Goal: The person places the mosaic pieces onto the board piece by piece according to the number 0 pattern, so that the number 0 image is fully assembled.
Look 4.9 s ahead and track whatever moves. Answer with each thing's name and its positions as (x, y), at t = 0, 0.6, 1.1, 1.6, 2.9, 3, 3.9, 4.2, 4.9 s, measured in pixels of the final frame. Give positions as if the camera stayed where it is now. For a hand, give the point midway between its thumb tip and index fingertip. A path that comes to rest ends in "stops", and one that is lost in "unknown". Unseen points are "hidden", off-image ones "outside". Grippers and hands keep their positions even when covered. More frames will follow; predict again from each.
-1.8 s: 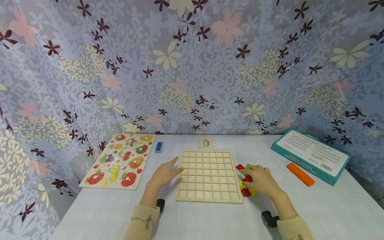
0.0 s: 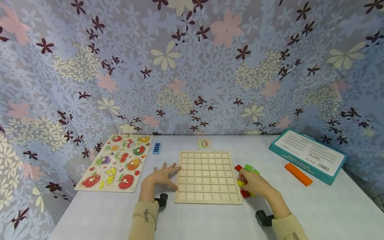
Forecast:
yellow mosaic piece: (241, 184) (241, 178) (239, 174) (233, 170) (215, 164) (213, 164) (204, 161) (202, 160) (199, 160)
right hand: (243, 183) (242, 178) (240, 171) (235, 167) (218, 162) (217, 161) (208, 158) (206, 157) (204, 157)

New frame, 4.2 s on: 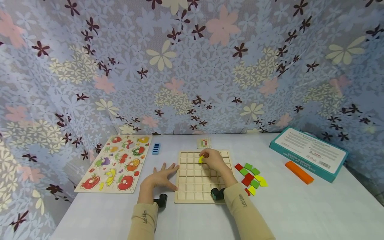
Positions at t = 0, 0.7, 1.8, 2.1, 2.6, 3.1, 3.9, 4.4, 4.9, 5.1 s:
right hand: (205, 157) (203, 157) (203, 158) (204, 159) (206, 159) (210, 159) (222, 159) (232, 162) (239, 166) (242, 166)

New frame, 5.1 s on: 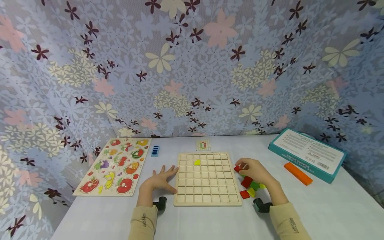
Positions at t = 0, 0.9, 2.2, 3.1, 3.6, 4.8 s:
yellow mosaic piece: (258, 180) (258, 180) (256, 175) (251, 171) (248, 170) (228, 166)
right hand: (241, 168) (258, 176) (258, 172) (252, 169) (249, 169) (231, 162)

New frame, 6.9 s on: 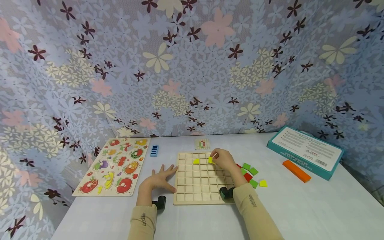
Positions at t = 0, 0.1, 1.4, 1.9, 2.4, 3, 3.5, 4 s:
right hand: (216, 158) (216, 157) (216, 158) (215, 158) (216, 158) (219, 158) (225, 158) (229, 158)

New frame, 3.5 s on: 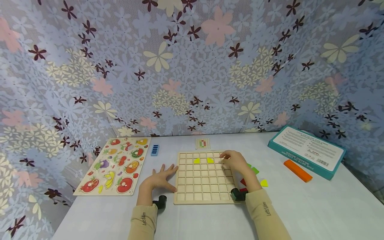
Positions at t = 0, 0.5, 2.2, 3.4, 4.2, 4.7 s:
red square mosaic piece: hidden hidden (237, 166) (234, 159) (230, 160) (226, 160)
right hand: (226, 158) (230, 157) (240, 166) (238, 158) (235, 158) (230, 157)

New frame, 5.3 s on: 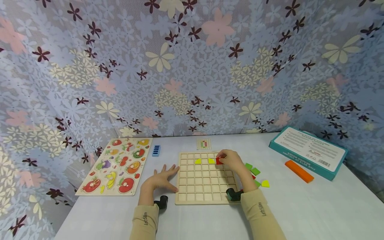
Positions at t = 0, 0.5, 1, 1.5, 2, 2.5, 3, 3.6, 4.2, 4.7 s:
red square mosaic piece: (219, 161) (214, 161) (209, 161) (205, 161) stops
right hand: (223, 158) (218, 158) (215, 158) (211, 157) (210, 158) (213, 158) (213, 158) (213, 156) (221, 158) (229, 162)

